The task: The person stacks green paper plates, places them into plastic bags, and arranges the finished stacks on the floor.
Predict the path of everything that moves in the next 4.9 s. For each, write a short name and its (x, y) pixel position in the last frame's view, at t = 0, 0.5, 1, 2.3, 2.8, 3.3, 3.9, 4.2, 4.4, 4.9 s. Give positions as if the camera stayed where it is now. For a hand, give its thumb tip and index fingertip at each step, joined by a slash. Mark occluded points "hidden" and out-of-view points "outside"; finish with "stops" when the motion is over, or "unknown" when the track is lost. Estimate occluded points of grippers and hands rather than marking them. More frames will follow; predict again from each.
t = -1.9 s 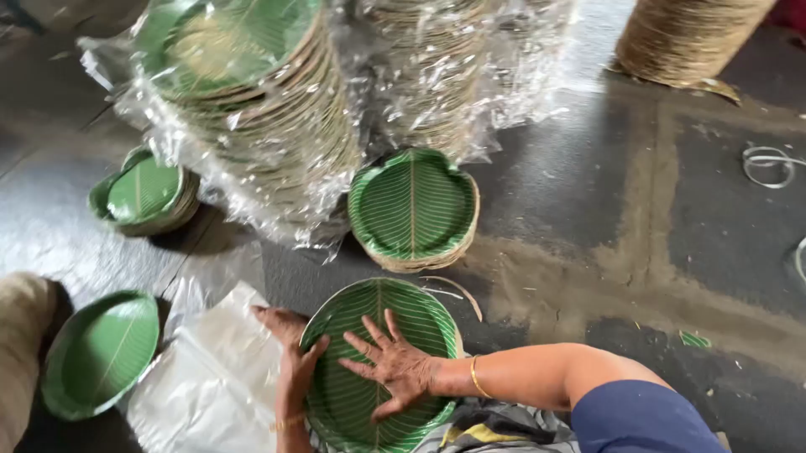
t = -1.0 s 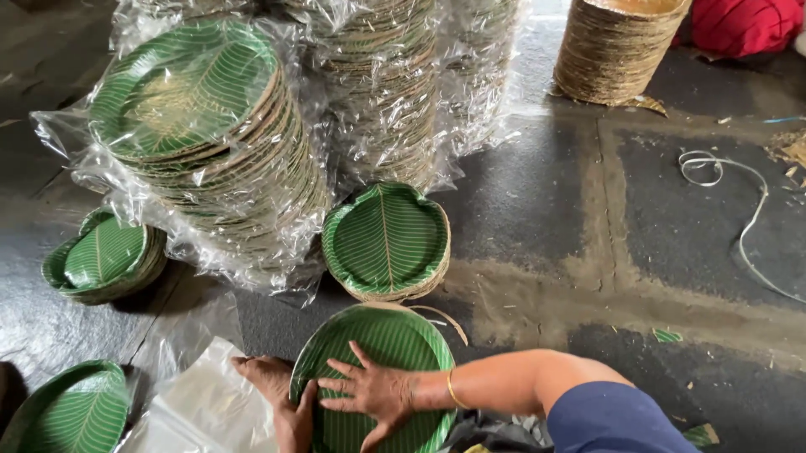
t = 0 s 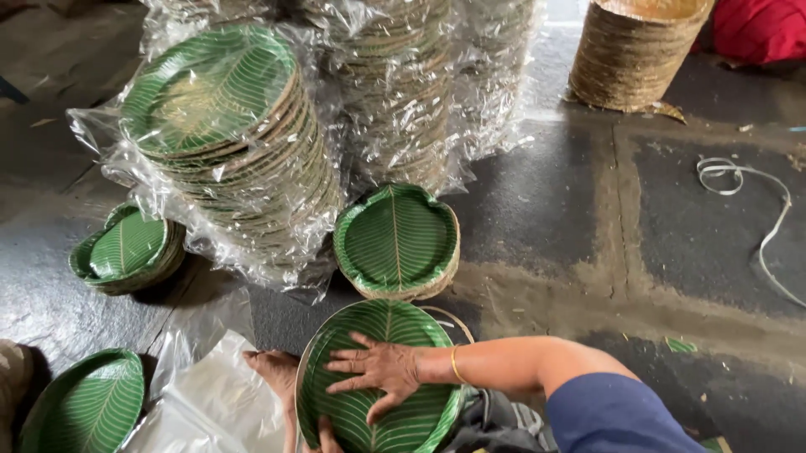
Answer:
stack of green paper plates: (379, 380) (384, 389) (386, 364) (371, 364) (371, 364) (373, 362) (358, 364) stops
clear plastic bag: (208, 403) (208, 403) (208, 403) (219, 392) (220, 394) (156, 423) (287, 382) (298, 378) (302, 384) (301, 413)
left hand: (314, 398)/(300, 387) (321, 383)/(323, 380) (325, 406)/(325, 403) (295, 377)/(286, 374) (264, 383)/(264, 385) (153, 441)/(159, 436) (369, 397)/(346, 394) (380, 405)/(358, 402) (373, 391)/(354, 388) (205, 445)/(218, 446)
right hand: (371, 430)/(331, 392) outside/(332, 418) (357, 417)/(320, 372) (345, 430)/(321, 370) (342, 431)/(317, 371) (338, 426)/(311, 368) (366, 342)/(367, 341) (373, 337)/(378, 340) (364, 356)/(368, 357) (371, 342)/(380, 350)

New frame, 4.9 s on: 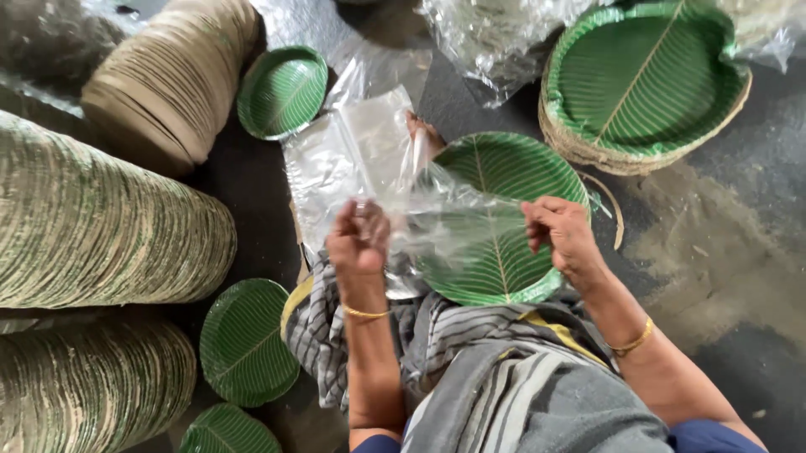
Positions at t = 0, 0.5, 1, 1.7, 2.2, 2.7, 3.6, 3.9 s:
stack of green paper plates: (501, 219) (501, 219) (501, 219) (501, 219) (501, 219) (496, 213) (507, 212) (509, 166)
clear plastic bag: (447, 226) (461, 190) (471, 177) (459, 101) (472, 130) (468, 137) (497, 199) (511, 167)
left hand: (354, 202)/(363, 208) (428, 207)/(419, 180) (402, 226)/(410, 216) (382, 150)/(377, 116) (401, 191)/(404, 188) (416, 188)/(398, 197) (451, 292)/(438, 297) (410, 186)/(392, 192)
right hand: (524, 207)/(528, 220) (494, 189)/(493, 154) (535, 141)/(541, 140) (547, 125)/(545, 109) (571, 148)/(561, 135) (550, 151)/(518, 115) (586, 227)/(601, 215) (638, 140)/(646, 129)

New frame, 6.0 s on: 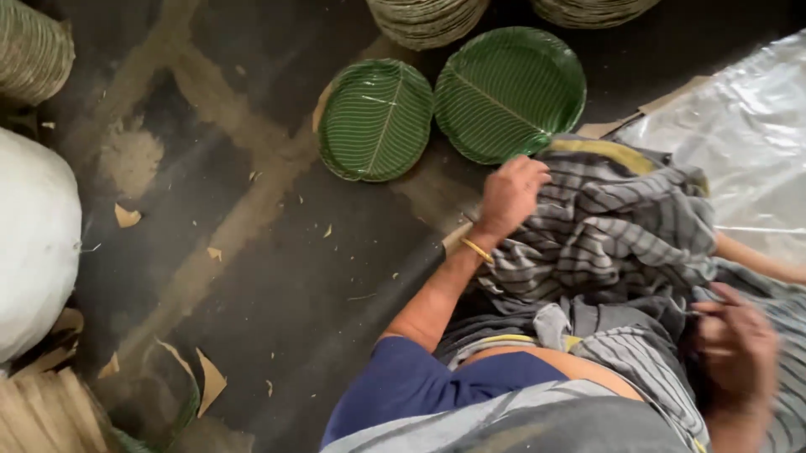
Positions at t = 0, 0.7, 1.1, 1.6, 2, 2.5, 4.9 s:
green leaf-print paper plate: (374, 120) (374, 120) (383, 117) (373, 107) (546, 113) (747, 209) hidden
green leaf-print paper plate: (510, 94) (510, 94) (510, 94) (510, 94) (510, 94) (510, 94) (539, 83)
left hand: (548, 182)/(547, 178) (474, 157)/(472, 152) (415, 160)/(411, 152) (323, 140)/(322, 135) (425, 146)/(424, 144) (724, 270)/(742, 253) (510, 132)/(513, 122)
right hand: (753, 314)/(732, 299) (717, 321)/(714, 322) (740, 332)/(737, 329) (695, 289)/(698, 244) (602, 267)/(609, 209) outside unknown

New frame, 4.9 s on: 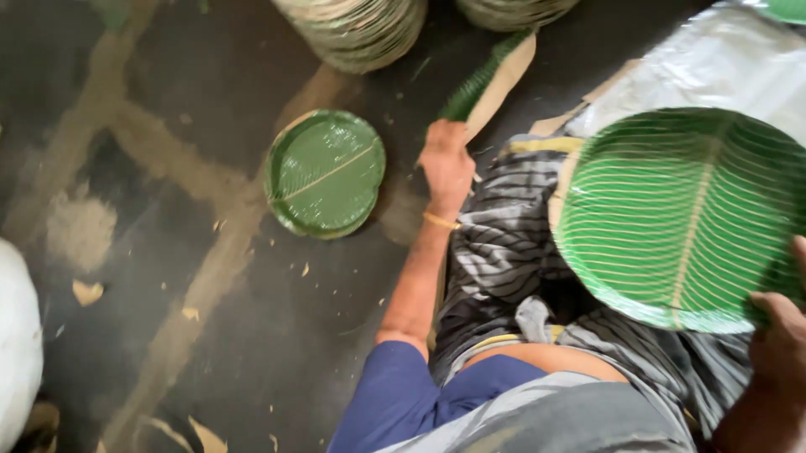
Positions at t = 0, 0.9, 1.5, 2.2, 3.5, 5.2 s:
green leaf-print paper plate: (485, 91) (637, 128) (286, 174) (369, 197) stops
small stack of green paper plates: hidden (694, 221) (652, 229) (662, 232) (658, 230) hidden
left hand: (465, 141)/(466, 132) (556, 236)/(553, 220) (363, 199)/(346, 193) (574, 195)/(579, 175) (622, 150)/(615, 155) outside

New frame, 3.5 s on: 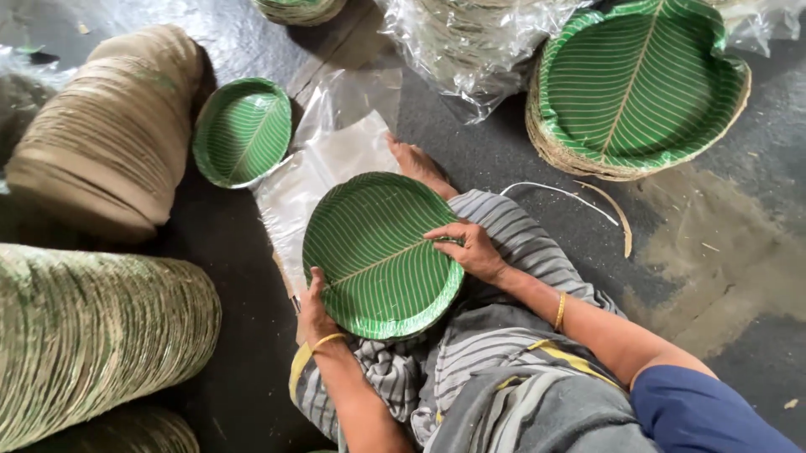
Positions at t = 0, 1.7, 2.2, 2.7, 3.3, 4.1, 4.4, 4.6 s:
small stack of green paper plates: (383, 255) hidden hidden (393, 218) (393, 213) (403, 201) (398, 209) (401, 210)
bunch of green paper plates: hidden outside outside outside (206, 405) (187, 452) stops
green leaf-print paper plate: hidden hidden hidden hidden (233, 363) (232, 382) (204, 405) (234, 381)
left hand: (314, 263)/(323, 260) (83, 389)/(21, 419) outside outside (291, 373)/(284, 367) (270, 390)/(261, 386) (240, 407)/(232, 406) (290, 379)/(288, 378)

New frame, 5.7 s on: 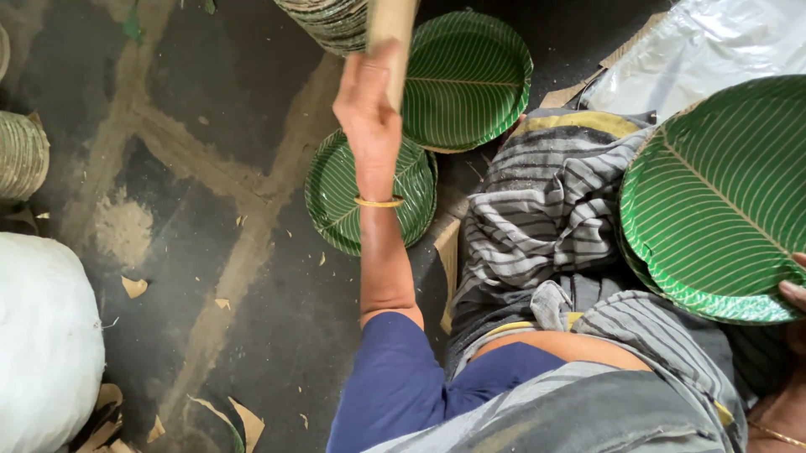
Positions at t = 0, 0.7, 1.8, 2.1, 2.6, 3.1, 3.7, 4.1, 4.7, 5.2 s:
small stack of green paper plates: (733, 199) (742, 198) outside outside outside outside outside outside outside outside
bunch of green paper plates: (460, 82) (512, 63) (750, 200) (761, 208) (749, 207) (764, 209) (750, 207) (735, 195) (733, 201) (701, 171)
left hand: (383, 90)/(393, 44) (480, 108)/(481, 99) (601, 214)/(644, 211) (735, 263)/(765, 236) (706, 263)/(733, 245) (617, 193)/(636, 174) (672, 240)/(693, 225) (703, 271)/(696, 238) (700, 282)/(715, 253) (594, 193)/(647, 132)
right hand: (780, 289)/(792, 268) (764, 280)/(780, 256) (793, 302)/outside (780, 298)/outside (692, 295)/(775, 259) (679, 294)/(766, 264) (711, 296)/(758, 276) (708, 290)/(741, 257) (687, 301)/(732, 269) (726, 283)/(740, 272)

